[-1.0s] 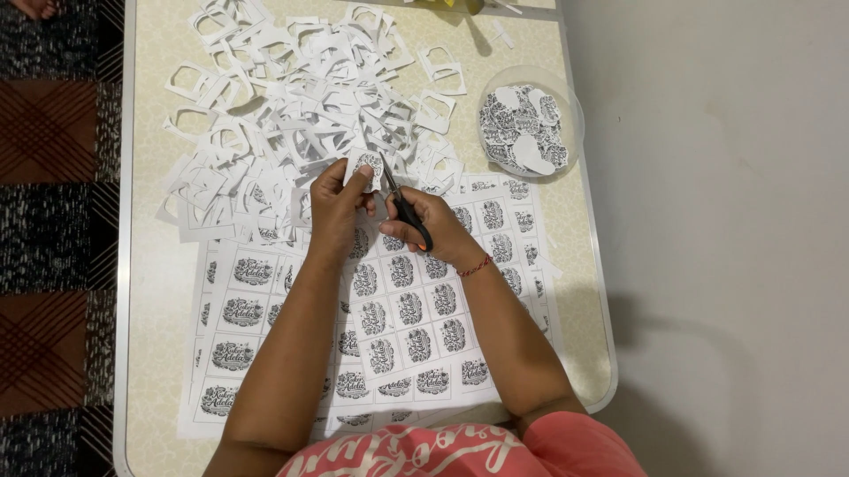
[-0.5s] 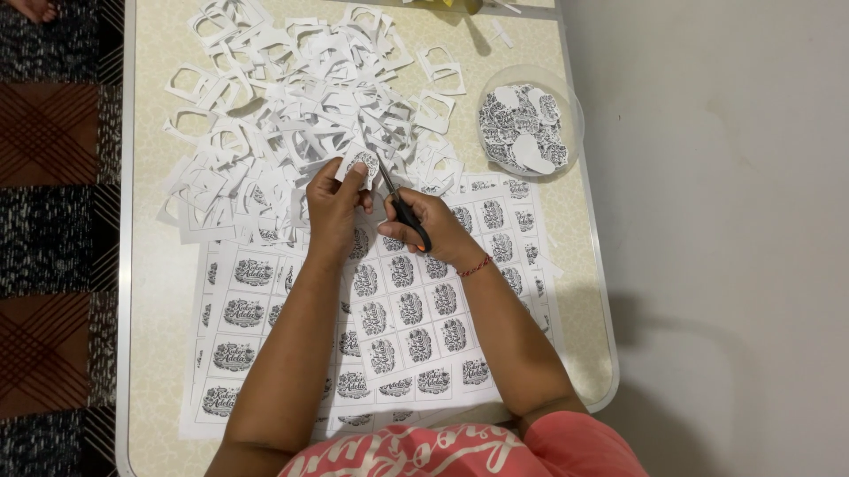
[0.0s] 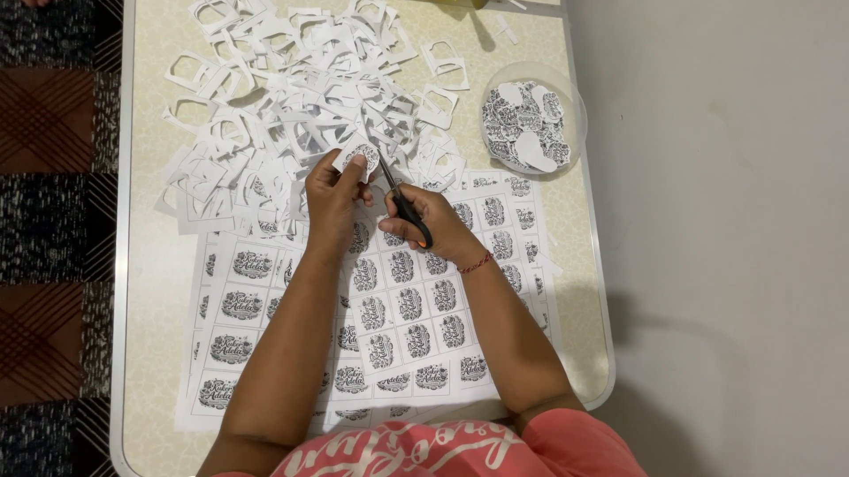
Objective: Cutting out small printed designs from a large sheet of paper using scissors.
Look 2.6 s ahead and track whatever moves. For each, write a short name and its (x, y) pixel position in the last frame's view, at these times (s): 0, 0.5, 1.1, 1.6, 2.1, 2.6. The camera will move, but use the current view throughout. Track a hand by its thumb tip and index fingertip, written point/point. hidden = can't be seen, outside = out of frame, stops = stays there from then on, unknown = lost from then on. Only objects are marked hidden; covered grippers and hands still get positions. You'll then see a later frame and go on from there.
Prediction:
left hand: (357, 156)/(361, 166) (366, 162)/(367, 174) (366, 162)/(366, 173) (367, 161)/(367, 173) (366, 163)/(366, 174) (375, 165)/(370, 183)

